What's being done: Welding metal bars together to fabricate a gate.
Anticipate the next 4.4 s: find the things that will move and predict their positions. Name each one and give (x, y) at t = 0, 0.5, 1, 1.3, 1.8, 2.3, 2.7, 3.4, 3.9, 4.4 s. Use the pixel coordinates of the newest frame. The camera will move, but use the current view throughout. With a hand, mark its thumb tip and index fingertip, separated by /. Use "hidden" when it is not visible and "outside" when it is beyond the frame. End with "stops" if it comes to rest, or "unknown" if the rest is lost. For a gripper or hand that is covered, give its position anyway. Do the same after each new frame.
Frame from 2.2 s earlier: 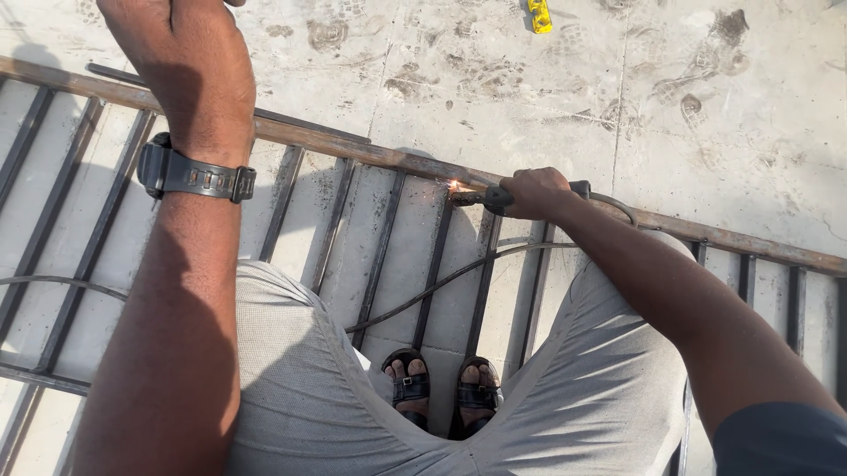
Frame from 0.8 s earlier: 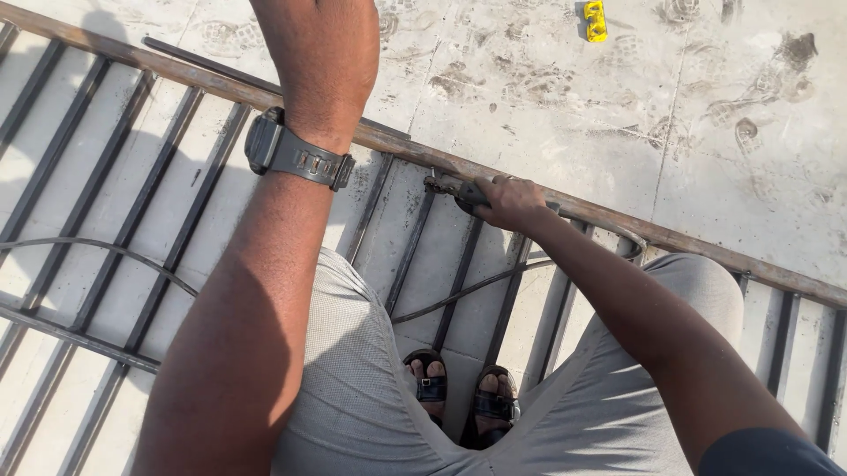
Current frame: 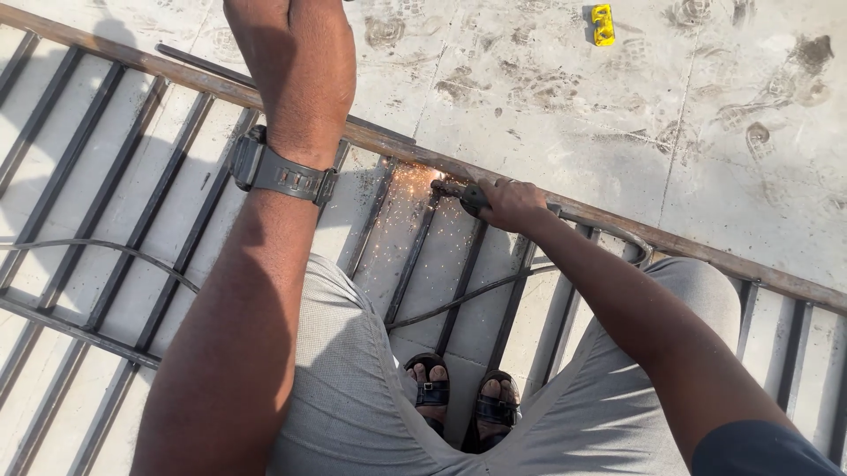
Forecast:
left hand: outside/(333, 29) outside/(354, 12) outside/(357, 7) outside/(353, 5) outside/(351, 9) outside/(350, 1) outside/(338, 28) outside/(353, 11) outside/(352, 4) outside/(356, 12)

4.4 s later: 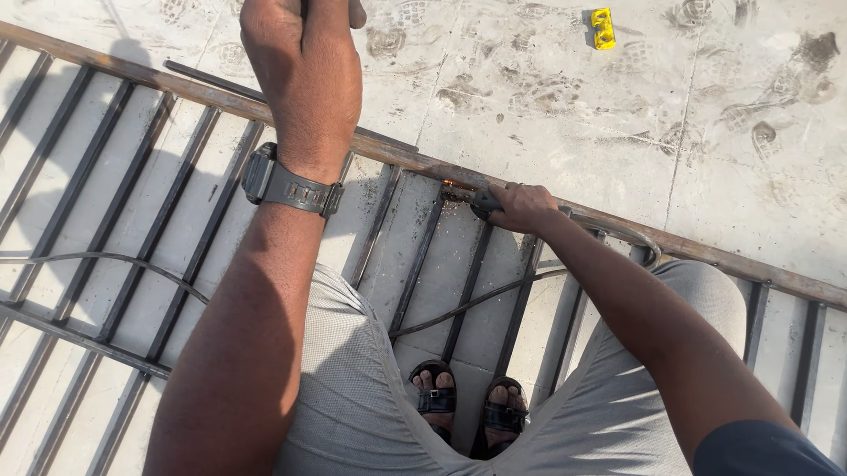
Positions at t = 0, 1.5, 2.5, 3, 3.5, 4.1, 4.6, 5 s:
black electrode holder: (483, 202) (633, 91) (608, 113) (555, 158) (561, 144) (562, 142) (568, 142) (665, 127)
thin welding rod: hidden hidden (431, 8) (392, 6) (343, 4) (373, 20) (374, 39) outside
thin welding rod: hidden hidden outside outside (344, 13) (373, 27) (371, 45) (312, 78)
left hand: outside/(357, 23) (363, 22)/(364, 29) (394, 55)/(399, 61) outside outside (403, 27)/(382, 9) (392, 46)/(380, 25) outside
right hand: (496, 214)/(498, 192) (633, 110)/(644, 65) (594, 154)/(636, 124) (544, 192)/(559, 167) (553, 177)/(563, 158) (561, 169)/(557, 153) (584, 160)/(559, 155) (663, 129)/(651, 129)

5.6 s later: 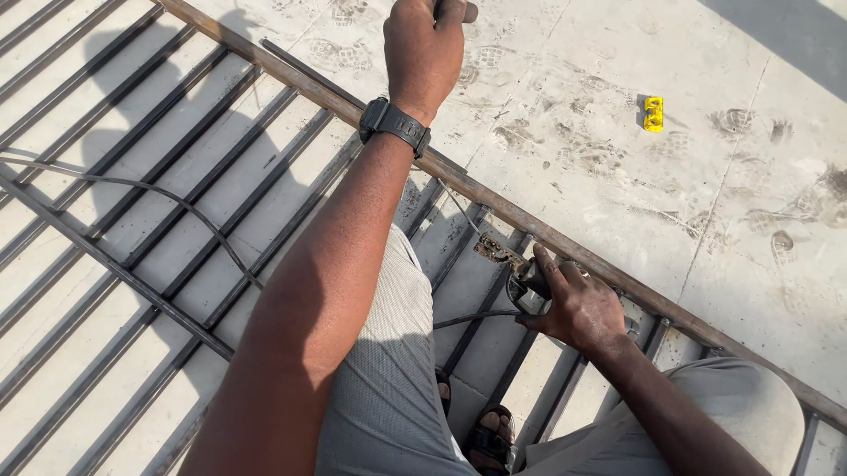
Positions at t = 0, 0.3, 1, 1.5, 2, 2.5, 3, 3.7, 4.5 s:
black electrode holder: (527, 275) (527, 273) (526, 277) (525, 279) (523, 283) (519, 288) (519, 299) stops
thin welding rod: (458, 205) (463, 207) (463, 209) (464, 212) (462, 215) (460, 216) (457, 226) (460, 229) (462, 231)
right hand: (519, 328)/(535, 240) (519, 322)/(535, 243) (521, 324)/(531, 244) (520, 322)/(530, 246) (520, 327)/(525, 248) (525, 324)/(520, 260) (524, 322)/(542, 297) stops

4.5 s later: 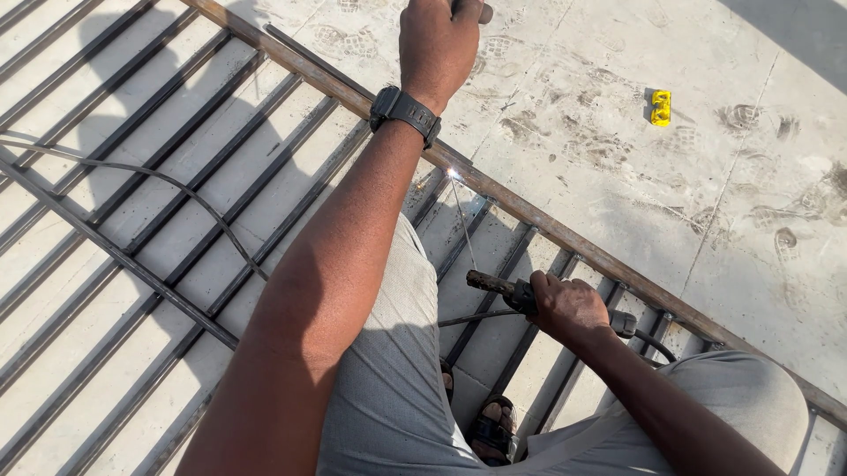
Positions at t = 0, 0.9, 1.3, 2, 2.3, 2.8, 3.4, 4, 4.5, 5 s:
black electrode holder: (521, 295) (520, 295) (521, 294) (592, 243) (527, 288) (528, 287) (527, 283) (529, 284) (575, 235) (465, 246)
thin welding rod: (464, 225) (458, 222) (461, 224) (526, 158) (461, 216) (469, 218) (469, 217) (469, 217) (552, 129) (420, 187)
left hand: outside/(480, 0) outside/(483, 12) outside/(482, 7) outside outside outside outside outside outside/(482, 9) outside
right hand: (528, 316)/(544, 294) (527, 315)/(542, 292) (527, 314)/(545, 292) (565, 272)/(585, 253) (529, 303)/(550, 281) (530, 306)/(552, 283) (530, 308)/(551, 281) (530, 308)/(551, 283) (565, 264)/(590, 241) (472, 264)/(473, 224)

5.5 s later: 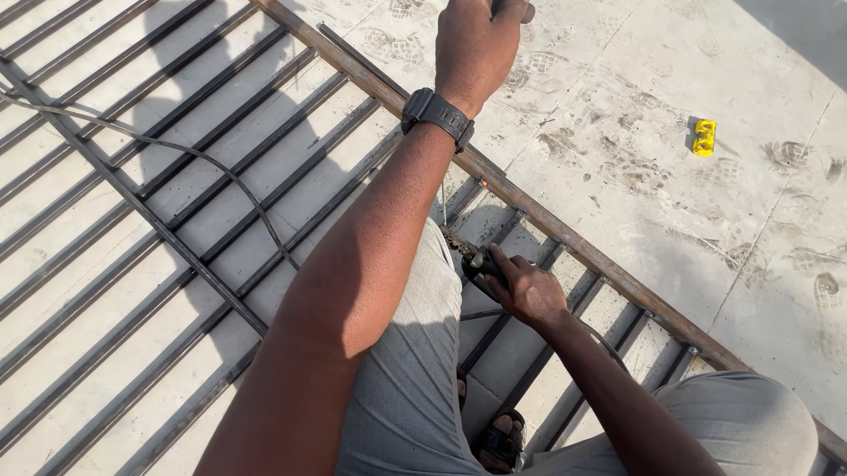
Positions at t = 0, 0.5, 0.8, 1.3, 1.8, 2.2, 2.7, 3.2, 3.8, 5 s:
left hand: outside outside outside outside outside (516, 1)/outside (519, 3)/(520, 5) (516, 4)/(519, 0) (514, 7)/(518, 3) (518, 4)/(521, 14)

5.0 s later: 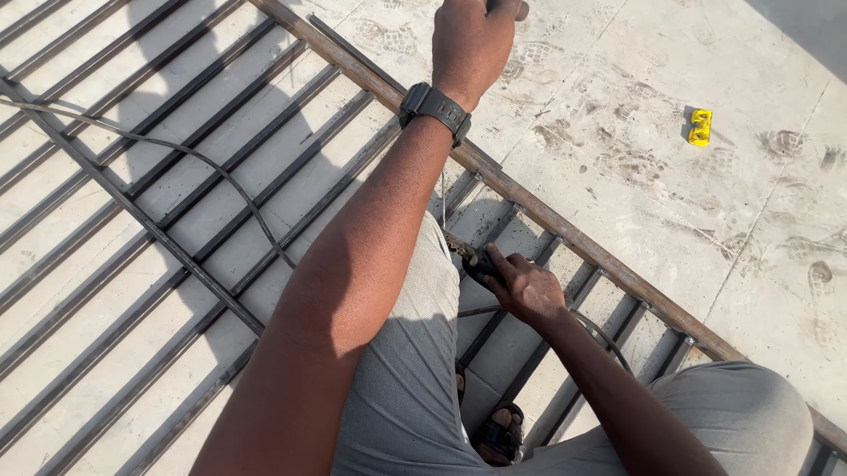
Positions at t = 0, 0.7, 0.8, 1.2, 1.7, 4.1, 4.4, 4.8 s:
black electrode holder: (479, 262) (481, 261) (480, 261) (480, 260) (481, 261) hidden (494, 247) (483, 179)
thin welding rod: (443, 198) (439, 203) (440, 203) (443, 195) (445, 195) hidden (410, 195) (401, 91)

